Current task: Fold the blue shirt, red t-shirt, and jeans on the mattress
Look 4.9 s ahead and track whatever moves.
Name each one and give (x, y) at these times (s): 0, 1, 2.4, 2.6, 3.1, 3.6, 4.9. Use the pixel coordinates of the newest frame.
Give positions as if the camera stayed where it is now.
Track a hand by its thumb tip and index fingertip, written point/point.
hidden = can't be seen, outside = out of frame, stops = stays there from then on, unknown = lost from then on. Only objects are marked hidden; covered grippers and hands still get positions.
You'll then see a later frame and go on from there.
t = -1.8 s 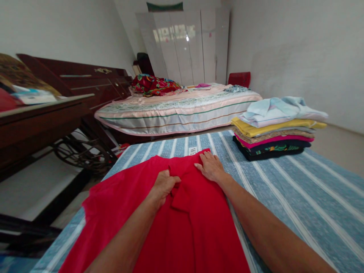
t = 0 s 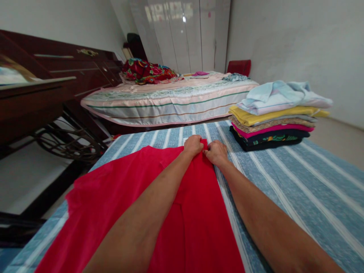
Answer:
left hand: (201, 145)/(202, 143) (206, 143)/(201, 141) (204, 141)/(203, 131) (202, 142)/(204, 130) (200, 141)/(203, 133) (198, 143)/(199, 138) (203, 155)/(206, 150)

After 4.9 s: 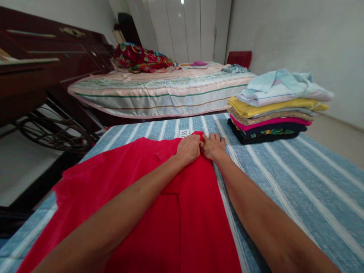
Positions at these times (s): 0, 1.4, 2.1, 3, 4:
red t-shirt: (143, 201) (145, 209) (145, 232) stops
left hand: (199, 148)/(202, 143) (228, 213)/(219, 183) (250, 256)/(230, 205) outside/(246, 256) outside
right hand: (201, 141)/(204, 137) (193, 148)/(194, 145) (189, 170)/(196, 156) (190, 189)/(199, 169) (194, 211)/(199, 188)

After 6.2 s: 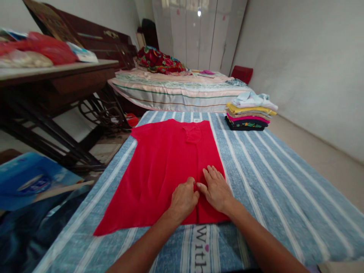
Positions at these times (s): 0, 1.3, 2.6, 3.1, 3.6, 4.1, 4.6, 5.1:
red t-shirt: (171, 164) (167, 167) (168, 166) (168, 166) (168, 166) (168, 166) (168, 166) (170, 146)
left hand: (195, 190)/(194, 187) (190, 188)/(190, 188) (203, 170)/(202, 161) (203, 170)/(202, 161) (203, 169)/(201, 160) (202, 170)/(201, 160) (200, 166)/(199, 158) (203, 129)/(205, 129)
right hand: (198, 184)/(203, 171) (194, 196)/(197, 181) (204, 164)/(209, 154) stops

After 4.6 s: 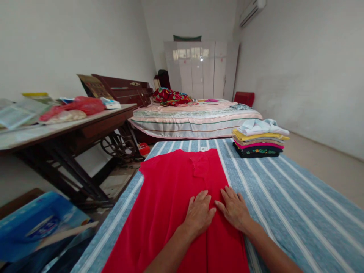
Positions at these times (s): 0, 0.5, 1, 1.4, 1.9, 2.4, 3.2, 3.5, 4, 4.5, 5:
red t-shirt: (177, 203) (180, 180) stops
left hand: (213, 208)/(212, 196) (214, 159)/(215, 159) (209, 154)/(210, 154) (202, 149)/(203, 150) (203, 156)/(203, 151) (203, 156)/(204, 151) (204, 154)/(203, 151) (203, 151)/(205, 150) (208, 153)/(207, 151) stops
right hand: (218, 200)/(221, 190) (217, 156)/(217, 158) (213, 149)/(215, 150) (208, 157)/(206, 159) (212, 158)/(210, 155) (212, 158)/(210, 156) (207, 157)/(206, 156) (209, 153)/(207, 154) (210, 151)/(209, 152) (210, 152)/(209, 151) (209, 154)/(209, 153)

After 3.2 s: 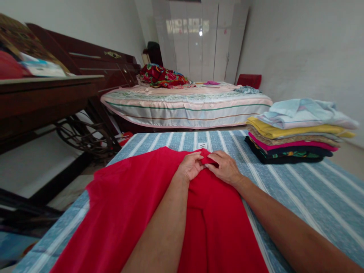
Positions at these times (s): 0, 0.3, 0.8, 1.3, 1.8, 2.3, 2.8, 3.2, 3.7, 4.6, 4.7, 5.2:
left hand: (204, 159)/(203, 154) (203, 153)/(206, 152) (210, 158)/(209, 153) (213, 160)/(212, 155) (212, 156)/(208, 157) (208, 155)/(204, 156) (209, 156)/(205, 157) (211, 155)/(208, 158) (213, 157)/(211, 156) (212, 159)/(212, 149) (213, 160)/(214, 151) (208, 158)/(211, 155)
right hand: (209, 163)/(207, 161) (212, 158)/(209, 159) (214, 155)/(212, 155) (214, 155)/(211, 153) (212, 159)/(211, 157) (210, 160)/(211, 156) (211, 160)/(210, 158) (213, 158)/(211, 158) (214, 155)/(212, 157) (225, 146)/(223, 147) (227, 146)/(226, 147) (219, 151)/(219, 150)

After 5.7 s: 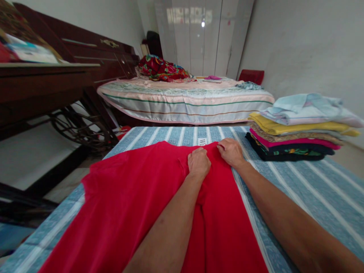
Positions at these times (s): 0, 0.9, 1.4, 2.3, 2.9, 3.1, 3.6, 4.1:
red t-shirt: (157, 204) (162, 208) (161, 219) (158, 250) stops
left hand: (205, 157)/(209, 159) (198, 154)/(202, 149) unknown
right hand: (218, 147)/(218, 148) (205, 157)/(206, 154) (204, 163)/(206, 154) (163, 219)/(174, 192) outside outside unknown

